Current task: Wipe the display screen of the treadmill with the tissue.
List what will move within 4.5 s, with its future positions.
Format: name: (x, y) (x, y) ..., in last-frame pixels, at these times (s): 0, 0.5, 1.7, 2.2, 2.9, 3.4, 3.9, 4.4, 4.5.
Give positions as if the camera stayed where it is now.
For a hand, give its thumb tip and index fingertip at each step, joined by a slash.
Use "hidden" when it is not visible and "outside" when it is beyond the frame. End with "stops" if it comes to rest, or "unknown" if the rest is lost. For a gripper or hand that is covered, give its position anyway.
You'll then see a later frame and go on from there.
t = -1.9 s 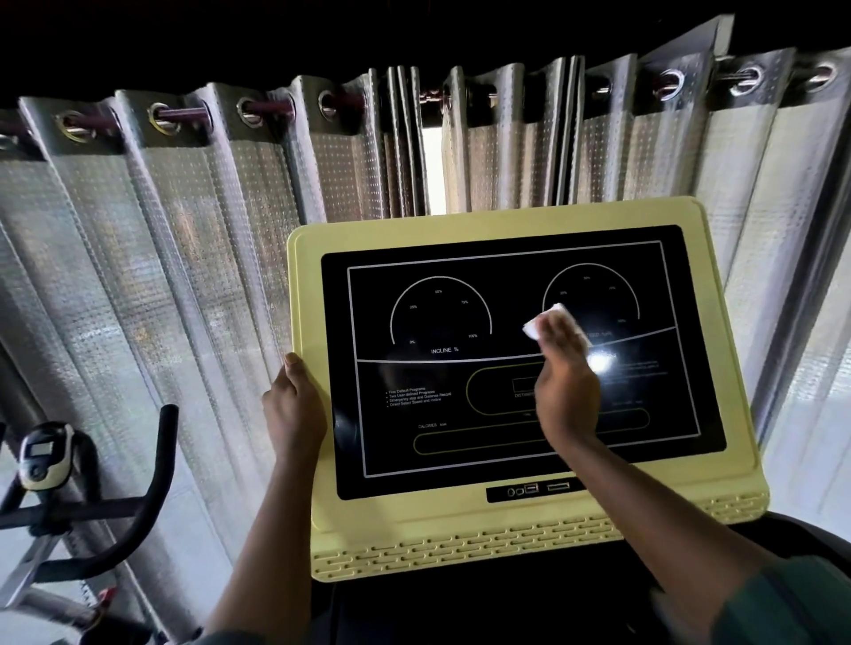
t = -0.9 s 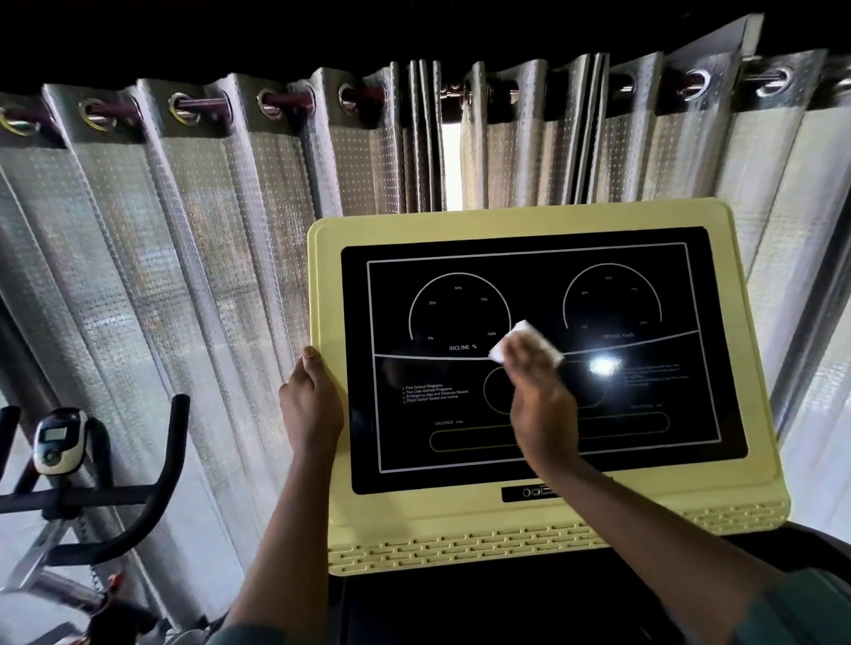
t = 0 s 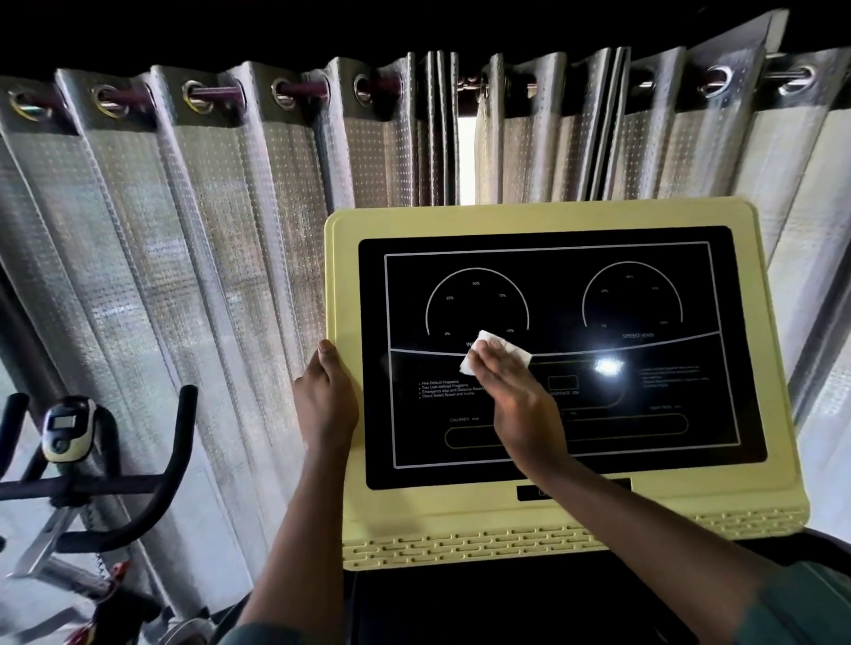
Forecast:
white folded tissue: (495, 355) (478, 342) (387, 391) (388, 396) (445, 323) (463, 332) (465, 346) (474, 357) (515, 327)
left hand: (318, 344)/(340, 362) (317, 343)/(341, 367) (321, 382)/(349, 398) (319, 384)/(346, 399) (319, 384)/(338, 389) stops
right hand: (503, 388)/(479, 352) (499, 374)/(462, 338) (395, 418)/(366, 388) (397, 430)/(369, 392) (447, 360)/(430, 319) (469, 369)/(447, 327) (479, 384)/(449, 343) (485, 392)/(457, 355) (516, 364)/(498, 321)

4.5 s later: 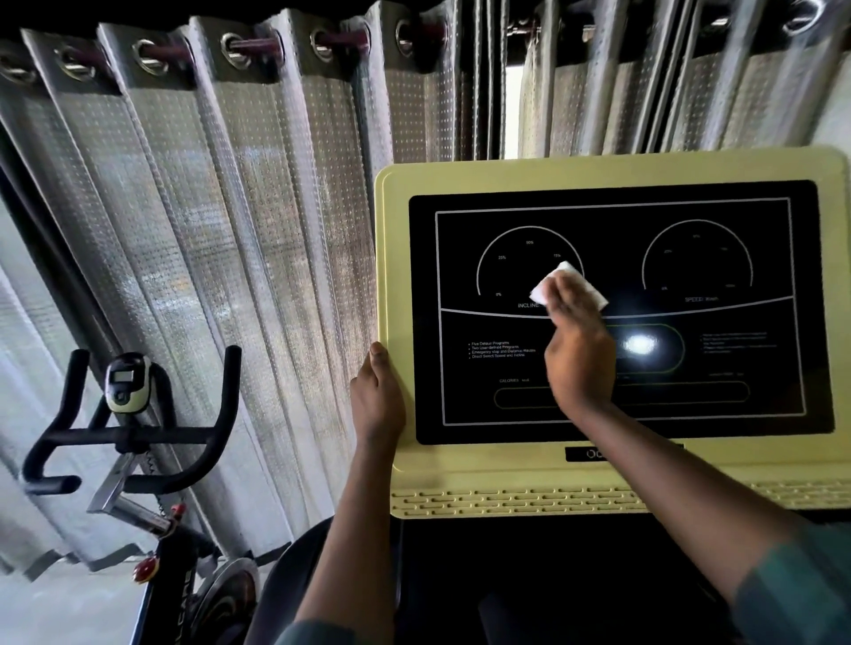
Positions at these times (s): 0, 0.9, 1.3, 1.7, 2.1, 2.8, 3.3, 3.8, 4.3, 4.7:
white folded tissue: (569, 289) (573, 328) (588, 346) (652, 329) (727, 286) (805, 349) (808, 355) (769, 341) (732, 335) (714, 323)
left hand: (372, 344)/(385, 350) (372, 342)/(384, 356) (409, 276)/(395, 271) (615, 164)/(597, 167) (615, 154)/(591, 168) (675, 149)/(652, 160) (671, 148)/(647, 162) (674, 151)/(654, 162) (518, 258)/(519, 235) (406, 321)/(379, 301)
right hand: (569, 327)/(552, 282) (580, 363)/(556, 325) (597, 386)/(570, 343) (647, 369)/(635, 325) (718, 327)/(714, 282) (785, 392)/(801, 338) (788, 399)/(800, 347) (749, 382)/(761, 331) (715, 374)/(723, 327) (692, 359)/(703, 312)

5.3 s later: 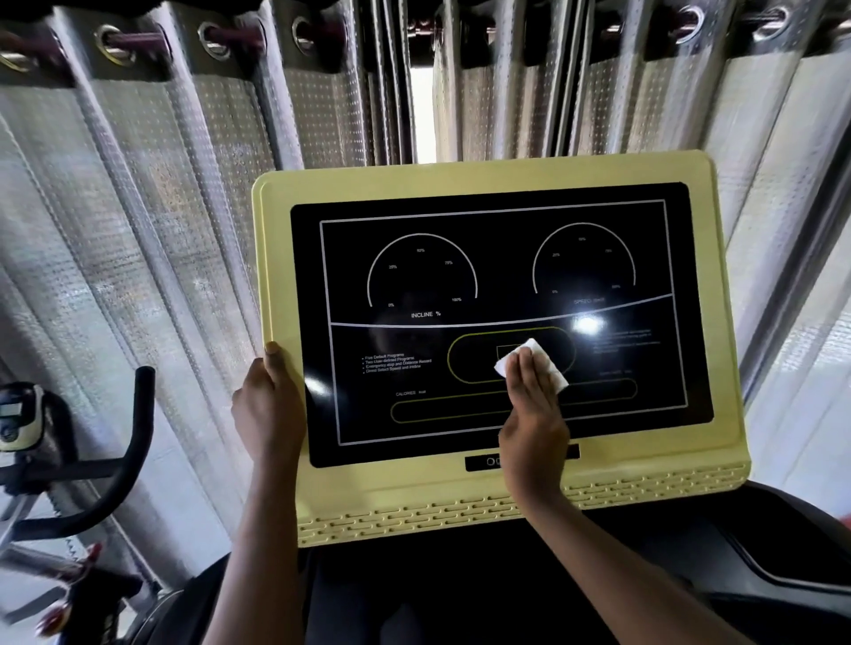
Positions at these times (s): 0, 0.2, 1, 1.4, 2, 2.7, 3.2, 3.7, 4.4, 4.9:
white folded tissue: (531, 366) (542, 325) (434, 382) (396, 375) (345, 424) (337, 405) (350, 416) (368, 427) (411, 397) (419, 421)
left hand: (262, 346)/(283, 373) (256, 352)/(283, 376) (253, 383)/(285, 419) (252, 384)/(285, 417) (255, 402)/(291, 413) (257, 409)/(295, 432) (259, 410)/(286, 449) (259, 411)/(280, 451) (261, 412)/(279, 449) (261, 409)/(273, 451)
right hand: (521, 406)/(522, 357) (537, 364)/(534, 318) (433, 426)/(421, 376) (396, 420)/(382, 370) (356, 473)/(326, 419) (337, 450)/(316, 399) (358, 462)/(335, 409) (375, 480)/(354, 419) (412, 445)/(403, 390) (421, 469)/(408, 413)

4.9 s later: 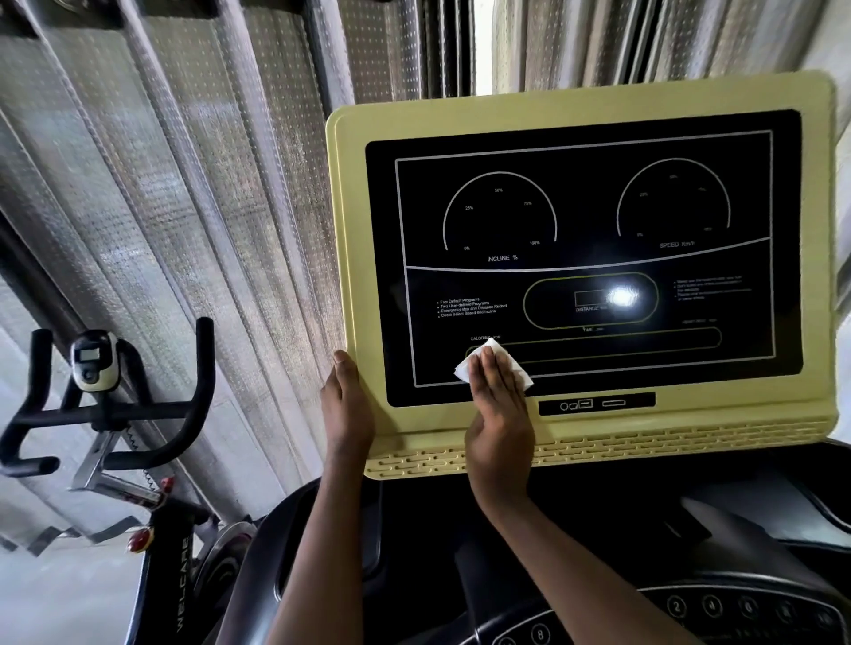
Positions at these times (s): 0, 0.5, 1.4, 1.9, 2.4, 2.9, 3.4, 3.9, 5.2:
white folded tissue: (493, 366) (517, 363) (599, 356) (614, 342) (607, 306) (593, 314) (611, 345) (640, 355) (787, 275)
left hand: (340, 351)/(353, 390) (341, 351)/(356, 391) (339, 353)/(363, 390) (337, 353)/(364, 389) (336, 348)/(351, 358) (336, 356)/(342, 359) (579, 135)/(561, 107) (622, 74)/(583, 97) (615, 74)/(586, 97)
right hand: (494, 412)/(484, 357) (509, 408)/(511, 354) (577, 391)/(597, 342) (593, 374)/(611, 327) (593, 342)/(605, 293) (581, 357)/(588, 305) (600, 393)/(607, 333) (618, 403)/(638, 344) (761, 310)/(785, 259)

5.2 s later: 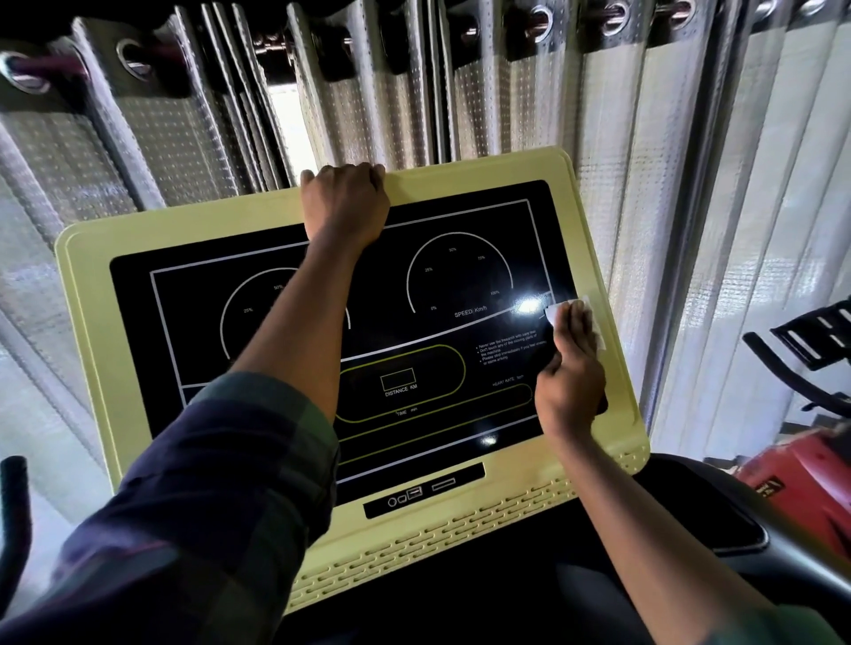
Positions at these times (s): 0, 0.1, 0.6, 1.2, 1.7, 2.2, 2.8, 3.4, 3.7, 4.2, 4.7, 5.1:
white folded tissue: (573, 323) (576, 342) (496, 391) (597, 305) (609, 346) (566, 190) (520, 160) (485, 161) (443, 165) (361, 179) (262, 200) (183, 211)
left hand: (375, 165)/(364, 183) (373, 165)/(363, 184) (373, 165)/(364, 183) (392, 161)/(380, 176) (390, 158)/(378, 182) (392, 157)/(377, 183) (354, 173)/(348, 193) (120, 199)/(126, 224) (83, 209)/(100, 235) (75, 218)/(91, 240) (271, 243)/(268, 199) (210, 239)/(205, 184)
right hand: (563, 357)/(567, 309) (568, 377)/(572, 331) (488, 436)/(484, 381) (592, 336)/(591, 289) (601, 383)/(603, 330) (570, 223)/(551, 183) (529, 200)/(504, 153) (491, 200)/(468, 148) (442, 205)/(420, 156) (365, 221)/(342, 168) (312, 194)/(303, 141) (324, 190)/(345, 197)

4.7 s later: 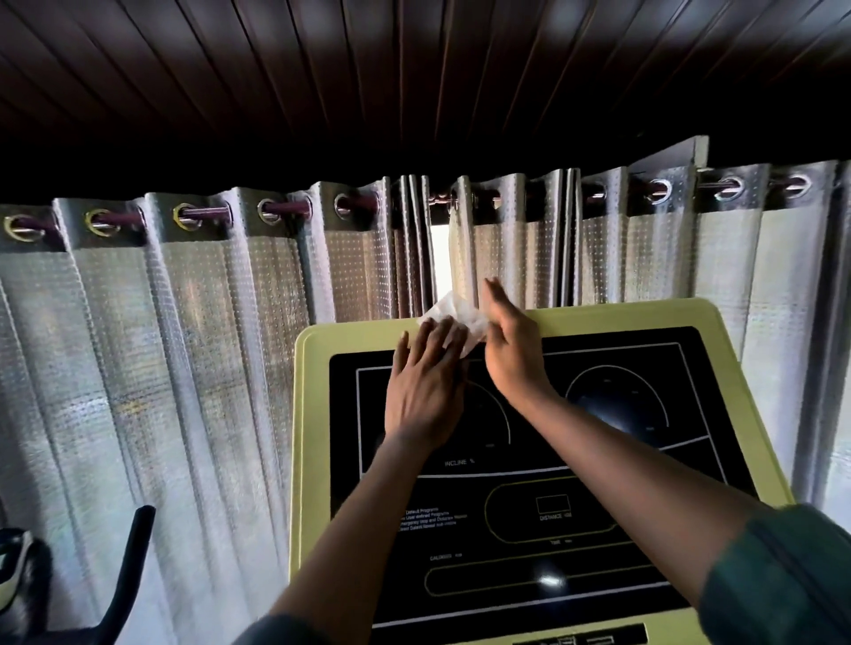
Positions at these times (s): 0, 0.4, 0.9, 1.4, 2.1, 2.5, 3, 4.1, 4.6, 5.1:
white folded tissue: (453, 323) (390, 325) (349, 334) (313, 387) (304, 397) (302, 434) (300, 531) (344, 621) outside (530, 613)
left hand: (461, 359)/(458, 323) (402, 347)/(411, 306) (375, 345)/(356, 314) (346, 400)/(323, 367) (334, 412)/(310, 380) (334, 447)/(308, 412) (336, 549)/(307, 508) (283, 571)/(330, 595) (285, 605)/(334, 621) (276, 628)/outside
right hand: (493, 321)/(492, 282) (497, 318)/(510, 324) (495, 315)/(508, 321) (489, 303)/(499, 322) (408, 306)/(426, 332) (404, 309)/(417, 319) (289, 427)/(291, 421) outside/(371, 611) outside (488, 640)/(554, 632)

